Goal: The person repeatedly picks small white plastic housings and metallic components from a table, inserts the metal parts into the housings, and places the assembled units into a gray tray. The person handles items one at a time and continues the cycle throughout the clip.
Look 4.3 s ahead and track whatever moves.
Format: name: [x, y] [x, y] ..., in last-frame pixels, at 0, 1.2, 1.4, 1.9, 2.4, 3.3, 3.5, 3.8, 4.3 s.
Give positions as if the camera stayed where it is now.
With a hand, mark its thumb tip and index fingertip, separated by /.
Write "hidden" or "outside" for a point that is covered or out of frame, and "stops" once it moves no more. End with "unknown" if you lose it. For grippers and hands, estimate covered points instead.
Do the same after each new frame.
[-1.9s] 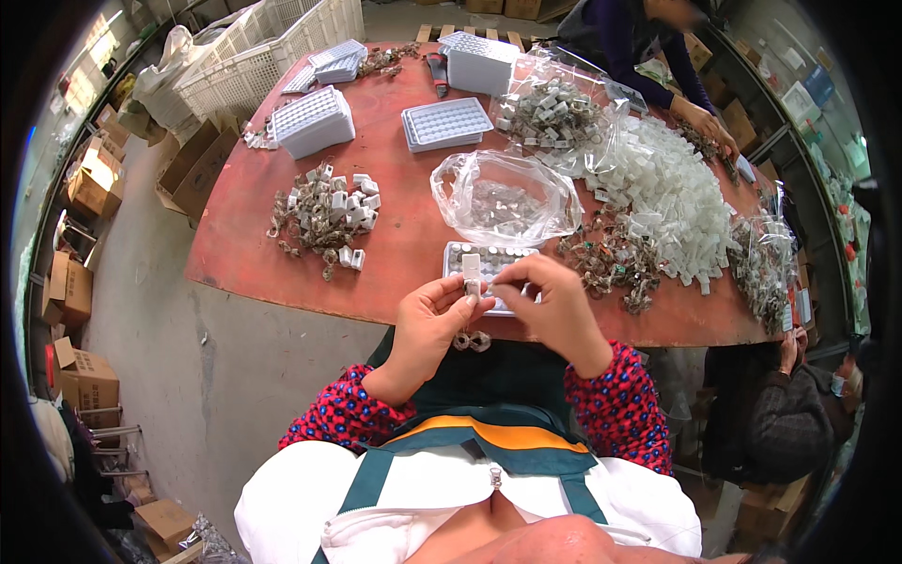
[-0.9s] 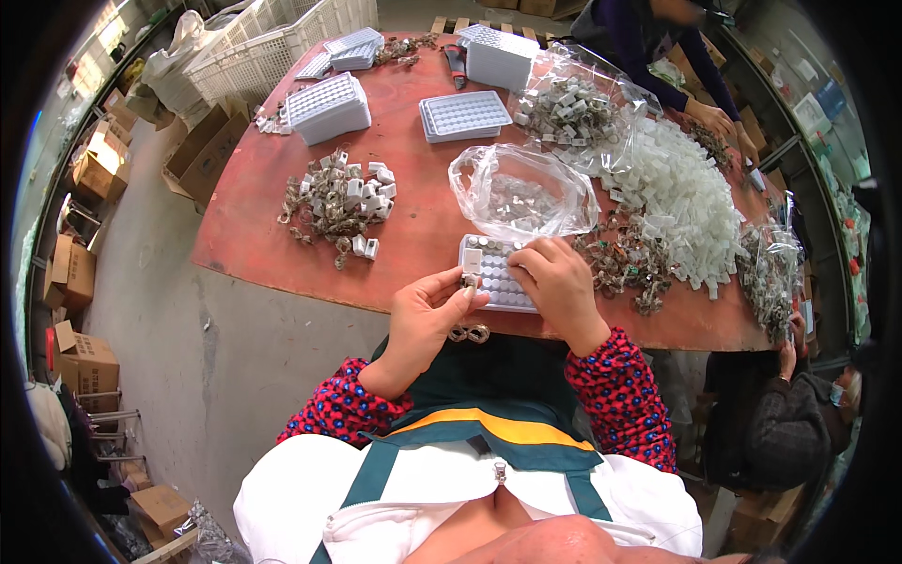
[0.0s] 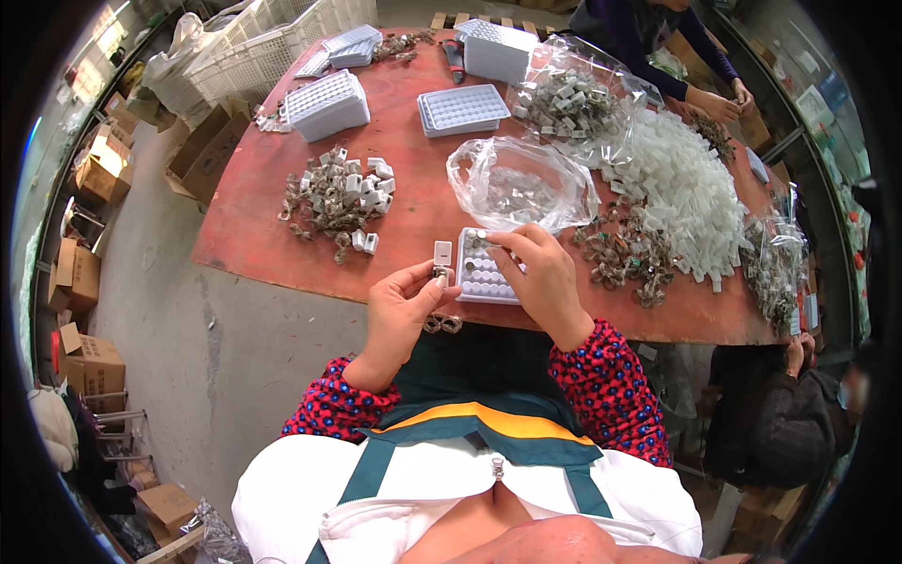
white plastic housing with LED wire: [443, 262] [481, 265] [487, 268] [484, 294] [466, 279] [471, 273] [477, 271] [488, 280] [500, 287]
left hand: [443, 280]/[444, 260] [474, 285]/[479, 263] [480, 284]/[486, 262] [483, 308]/[488, 271] [470, 292]/[472, 262] [452, 266]/[470, 250] [454, 262]/[476, 247] [464, 272]/[492, 259] [483, 284]/[502, 267]
right hand: [491, 261]/[488, 246] [501, 264]/[499, 245] [494, 263]/[492, 251] [502, 313]/[499, 293] [514, 219]/[513, 207] [533, 176]/[525, 175] [539, 214]/[535, 211] [518, 275]/[516, 265] [517, 288]/[514, 280]

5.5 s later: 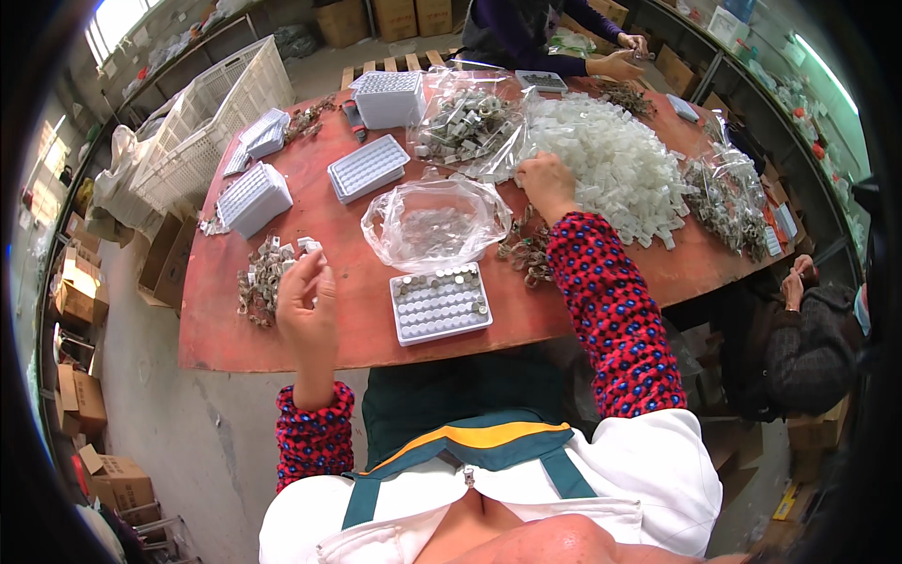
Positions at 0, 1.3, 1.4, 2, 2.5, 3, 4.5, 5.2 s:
white hinged plastic housing: hidden [445, 329] [449, 326] [478, 292] [463, 315] [454, 320] [426, 333] [426, 334]
coiled LED wire with metal contact: hidden [511, 236] [543, 226] [517, 311] [490, 319] [488, 310] [456, 364] [451, 370]
left hand: [325, 273]/[318, 252] [439, 336]/[454, 325] [443, 332]/[458, 321] [499, 300]/[509, 281] [484, 315]/[492, 316] [463, 321]/[476, 302] [430, 345]/[434, 321] [427, 343]/[437, 323]
right hand: [516, 177]/[524, 172] [520, 237]/[524, 231] [548, 231]/[541, 222] [528, 300]/[510, 306] [497, 337]/[494, 305] [506, 317]/[499, 303] [455, 355]/[451, 346] [452, 355]/[447, 352]

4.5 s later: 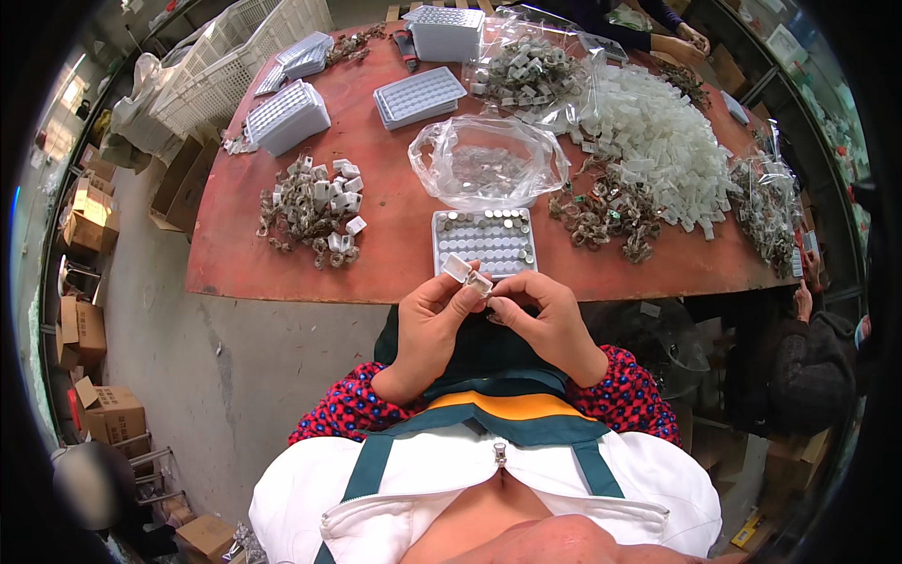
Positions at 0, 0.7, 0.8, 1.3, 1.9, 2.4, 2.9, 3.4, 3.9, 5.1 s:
white hinged plastic housing: [467, 275] [466, 276] [465, 276] [462, 272] [462, 274] [451, 260] [474, 264] [469, 266] [479, 265] [485, 263]
coiled LED wire with metal contact: [493, 313] [487, 318] [485, 323] [476, 311] [481, 310] [473, 328] [476, 317] [467, 319] [474, 320] [478, 320]
left hand: [470, 288]/[475, 264] [467, 286]/[478, 267] [464, 284]/[476, 265] [463, 283]/[471, 266] [463, 280]/[472, 269] [444, 269]/[458, 258] [473, 286]/[471, 256] [467, 288]/[468, 265] [476, 285]/[477, 260] [483, 286]/[484, 262]
right hand: [494, 304]/[490, 293] [491, 303]/[484, 299] [486, 306]/[481, 301] [481, 303]/[483, 290] [486, 300]/[487, 290] [532, 254]/[530, 242] [494, 283]/[496, 272] [492, 292]/[489, 279] [519, 265]/[512, 253] [512, 281]/[511, 269]

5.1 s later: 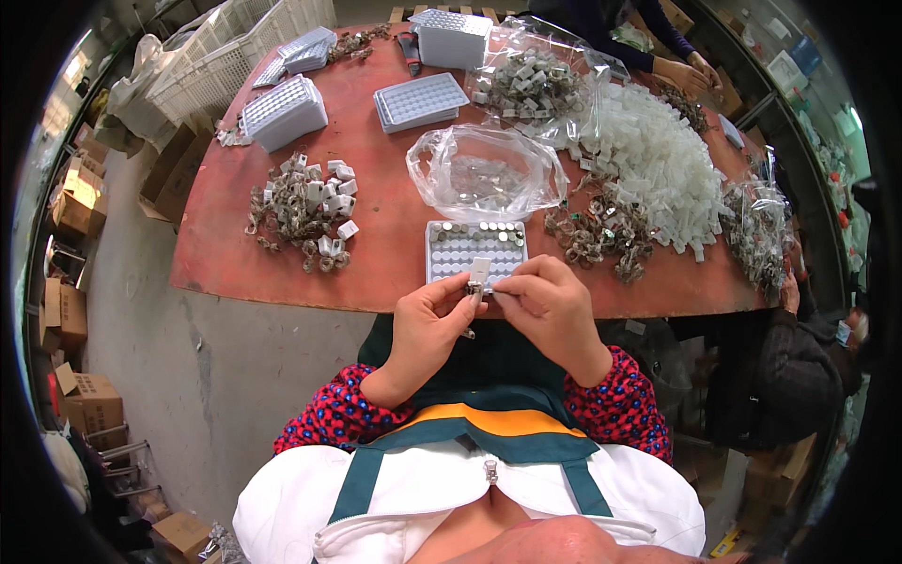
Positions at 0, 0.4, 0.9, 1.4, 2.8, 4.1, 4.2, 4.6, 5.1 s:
white hinged plastic housing: [478, 276] [484, 278] [484, 280] [479, 297] [462, 293] [454, 273] [460, 278] [468, 285] [470, 295]
left hand: [475, 300]/[476, 275] [475, 306]/[476, 275] [480, 298]/[485, 278] [479, 315]/[478, 277] [465, 301]/[468, 278] [427, 266]/[454, 251] [432, 268]/[458, 254] [449, 280]/[470, 264] [452, 288]/[470, 275]
right hand: [505, 296]/[505, 284] [494, 302]/[494, 290] [492, 277]/[488, 266] [493, 319]/[484, 293] [483, 309]/[475, 288] [495, 238]/[487, 232] [487, 261]/[482, 254] [483, 283]/[481, 274] [492, 301]/[488, 285]

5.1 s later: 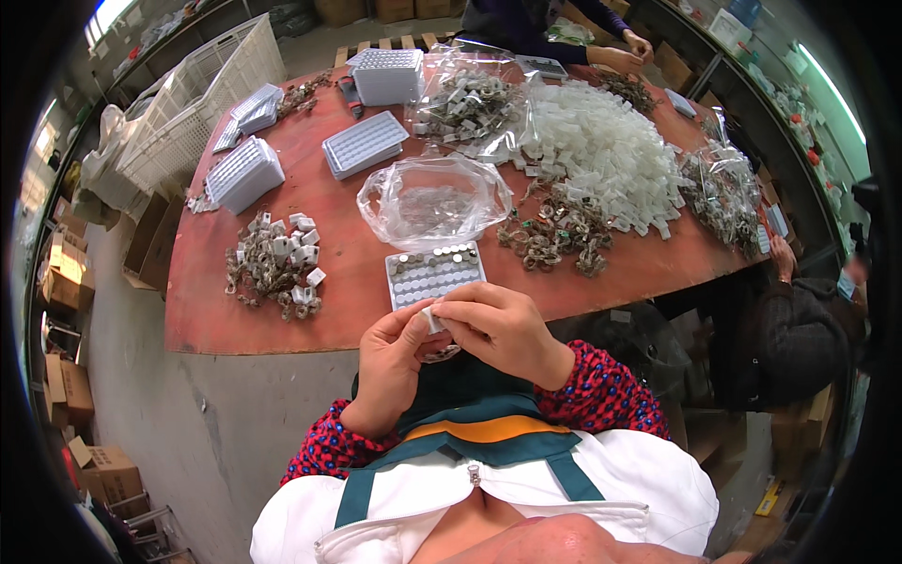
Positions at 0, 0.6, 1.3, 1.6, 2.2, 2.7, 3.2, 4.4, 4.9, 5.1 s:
white hinged plastic housing: hidden [575, 169] [442, 322] [433, 317] [440, 316] [424, 320] [431, 323] [405, 311] stops
coiled LED wire with metal contact: hidden hidden [511, 212] [508, 229] [479, 321] [468, 314] [495, 328] [464, 330] [458, 339] [452, 351]
left hand: [415, 314]/[432, 299] [348, 266]/[344, 239] [442, 323]/[452, 310] [434, 311]/[448, 302] [473, 324]/[467, 300] [455, 317]/[466, 311] [457, 332]/[460, 300] [421, 319]/[421, 296] stops
right hand: [453, 320]/[446, 306] [574, 176]/[571, 171] [504, 205]/[511, 199] [517, 249]/[506, 215] [485, 331]/[475, 309] [495, 327]/[480, 309] [489, 320]/[485, 309] [468, 270]/[465, 258] [456, 287]/[459, 277] [441, 332]/[444, 322]

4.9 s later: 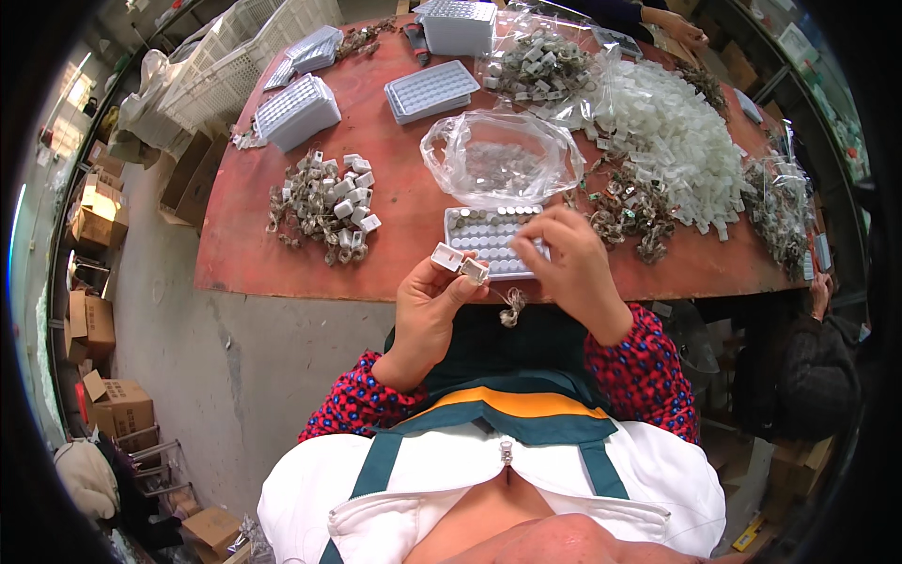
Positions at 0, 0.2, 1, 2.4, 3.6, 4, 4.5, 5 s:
white hinged plastic housing: [459, 264] [462, 266] [468, 271] [486, 255] [473, 259] [469, 256] [466, 250] [474, 255]
coiled LED wire with metal contact: [512, 306] [504, 318] [507, 315] [477, 315] [466, 317] [462, 315] [458, 311] hidden
right hand: [518, 251]/[521, 241] [497, 296]/[501, 286] [504, 291]/[508, 287] [497, 274]/[498, 266] [485, 281]/[490, 274] [489, 263]/[488, 249] [487, 257]/[485, 244] [488, 281]/[485, 268]

